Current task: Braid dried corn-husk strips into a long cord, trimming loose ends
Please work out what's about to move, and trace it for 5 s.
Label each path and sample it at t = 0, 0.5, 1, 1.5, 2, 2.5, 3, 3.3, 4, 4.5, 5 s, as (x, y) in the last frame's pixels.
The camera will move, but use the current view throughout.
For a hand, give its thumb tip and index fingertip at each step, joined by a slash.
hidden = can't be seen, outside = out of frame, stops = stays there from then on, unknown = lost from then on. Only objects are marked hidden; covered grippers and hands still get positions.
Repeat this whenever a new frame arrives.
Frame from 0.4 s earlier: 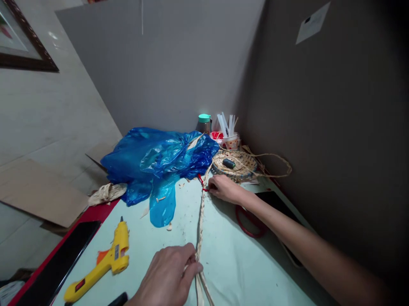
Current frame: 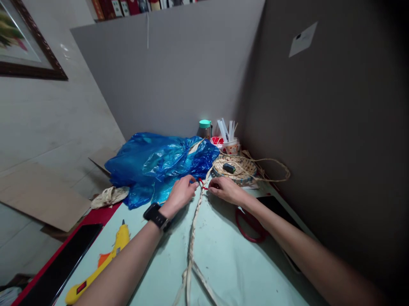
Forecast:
braided corn-husk cord: (198, 204) (206, 198) (204, 195) (201, 197) (205, 195) (205, 198) (208, 199) (198, 195) (209, 193) (205, 196) (202, 193)
red string: (202, 185) (208, 184) (205, 182) (206, 185) (204, 181) (201, 181) (198, 181) (201, 183) (208, 175) (201, 175) (202, 176)
left hand: (199, 187)/(201, 188) (209, 186)/(209, 182) (211, 187)/(209, 182) (210, 183)/(208, 181) (206, 182)/(208, 180) (200, 185)/(204, 180) (195, 175)/(197, 178) (200, 179)/(202, 180) (210, 182)/(208, 175) (210, 185)/(200, 172) (209, 183)/(208, 180)
right hand: (211, 189)/(211, 192) (216, 183)/(215, 187) (213, 181)/(212, 184) (212, 189)/(214, 194) (207, 183)/(204, 183) (203, 189)/(203, 185) (201, 192)/(202, 189) (203, 186)/(203, 189) (209, 181)/(212, 181) (210, 182)/(215, 178) (209, 181)/(208, 179)

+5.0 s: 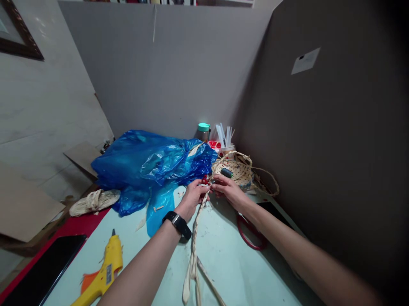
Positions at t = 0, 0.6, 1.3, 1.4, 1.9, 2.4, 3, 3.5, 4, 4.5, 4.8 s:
braided corn-husk cord: (205, 199) (204, 200) (206, 198) (206, 198) (207, 194) (205, 196) (205, 198) (203, 189) (201, 178) (210, 180) (213, 183)
red string: (206, 181) (206, 182) (219, 182) (219, 183) (221, 181) (207, 178) (207, 177) (211, 174) (212, 188) stops
left hand: (210, 188)/(209, 184) (210, 191)/(208, 189) (210, 187)/(212, 189) (209, 187)/(211, 189) (209, 188)/(210, 184) (211, 187)/(210, 188) (208, 187)/(210, 187) (205, 182)/(207, 180) (202, 162)/(204, 164) (204, 171)/(204, 167) (218, 200)/(212, 204)
right hand: (212, 186)/(211, 183) (206, 183)/(212, 186) (212, 186)/(214, 182) (212, 185)/(214, 181) (211, 184)/(215, 181) (206, 182)/(208, 179) (206, 181)/(205, 183) (209, 182)/(208, 187) (204, 196)/(206, 198) (208, 190)/(210, 196) (210, 188)/(212, 194)

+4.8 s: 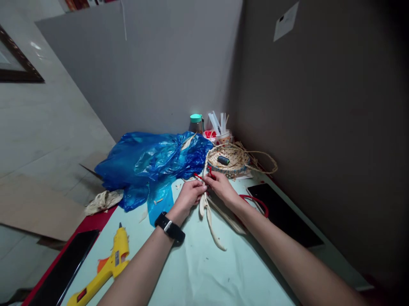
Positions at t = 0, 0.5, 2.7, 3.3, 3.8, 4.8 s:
braided corn-husk cord: (204, 173) (201, 170) (195, 170) (195, 170) (196, 170) (199, 172)
red string: (203, 177) (202, 179) (193, 169) (195, 178) stops
left hand: (210, 187)/(205, 192) (204, 182)/(203, 187) (193, 181)/(194, 184) (197, 185)/(198, 189) (196, 182)/(199, 184) (194, 189)/(197, 190)
right hand: (203, 177)/(206, 182) (206, 177)/(208, 182) (199, 178)/(194, 182) (203, 186)/(203, 189) (198, 187)/(202, 195) (196, 186)/(196, 187)

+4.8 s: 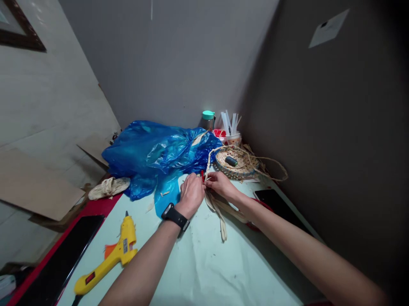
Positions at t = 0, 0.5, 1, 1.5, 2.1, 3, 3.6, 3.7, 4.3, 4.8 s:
left hand: (203, 186)/(205, 187) (198, 179)/(199, 182) (208, 172)/(211, 174) (203, 172)/(209, 166) (211, 189)/(208, 182) (214, 189)/(210, 192) (211, 191)/(211, 194) (210, 192)/(210, 195) (206, 193)/(209, 196) (201, 197)/(205, 192)
right hand: (204, 184)/(204, 184) (209, 181)/(207, 178) (211, 183)/(208, 180) (209, 184)/(210, 189) (213, 194)/(207, 186) (217, 199)/(214, 202) (223, 197)/(221, 200) (223, 197)/(222, 201) (223, 200)/(218, 201) (210, 144)/(206, 148)

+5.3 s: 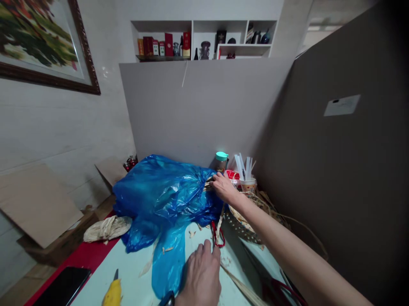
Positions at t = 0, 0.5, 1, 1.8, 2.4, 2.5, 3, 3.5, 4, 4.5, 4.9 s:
braided corn-husk cord: (220, 219) (220, 221) (220, 218) (233, 220) stops
wide dried corn husk: (209, 183) (212, 180) (225, 176) (238, 255) (237, 278) (238, 282) (235, 291) (235, 291) (233, 283) (329, 298) (244, 294)
narrow corn-husk strip: hidden hidden hidden hidden hidden hidden hidden hidden hidden (199, 237) (221, 256)
left hand: (210, 263)/(218, 252) (208, 264)/(218, 251) (206, 263)/(218, 250) (223, 253)/(228, 243) (236, 261)/(234, 265) (235, 261)/(234, 263) (231, 263)/(230, 266) (234, 264)/(232, 266) (219, 251)/(217, 253) (206, 234)/(203, 236) (246, 272)/(237, 265)
right hand: (212, 186)/(213, 187) (218, 178)/(216, 180) (253, 173)/(248, 175) (251, 248)/(265, 256) (237, 257)/(240, 266) (238, 258)/(243, 269) (233, 261)/(232, 266) (233, 260)/(231, 264) (242, 269)/(240, 277) (313, 255)/(307, 262) (241, 263)/(241, 256)

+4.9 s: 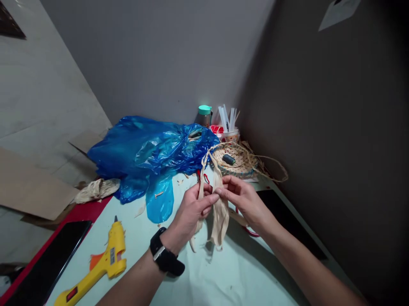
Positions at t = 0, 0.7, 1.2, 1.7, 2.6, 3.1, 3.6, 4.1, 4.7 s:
braided corn-husk cord: (206, 158) (206, 158) (206, 158) (206, 158) (206, 158) (204, 173) (204, 172) (207, 169) (206, 169)
wide dried corn husk: (220, 208) (215, 210) (218, 208) (313, 187) (269, 178) (288, 205) stops
narrow corn-husk strip: (201, 189) (202, 189) (198, 188) (189, 190) (218, 226) (236, 213) (227, 232) (220, 226) (229, 230)
narrow corn-husk strip: hidden hidden hidden (201, 194) hidden hidden (280, 213) stops
left hand: (221, 195)/(215, 193) (217, 195)/(215, 197) (217, 192)/(212, 196) (207, 188)/(202, 193) (228, 202)/(235, 221) (203, 190)/(202, 197) (200, 197)/(201, 200) (209, 192)/(206, 198) (208, 192)/(207, 198)
right hand: (218, 189)/(219, 186) (215, 196)/(218, 196) (221, 205)/(221, 200) (326, 192)/(314, 192) (268, 190)/(265, 181) (226, 181)/(221, 191) (214, 190)/(213, 198) (215, 190)/(214, 196) (214, 195)/(211, 195)

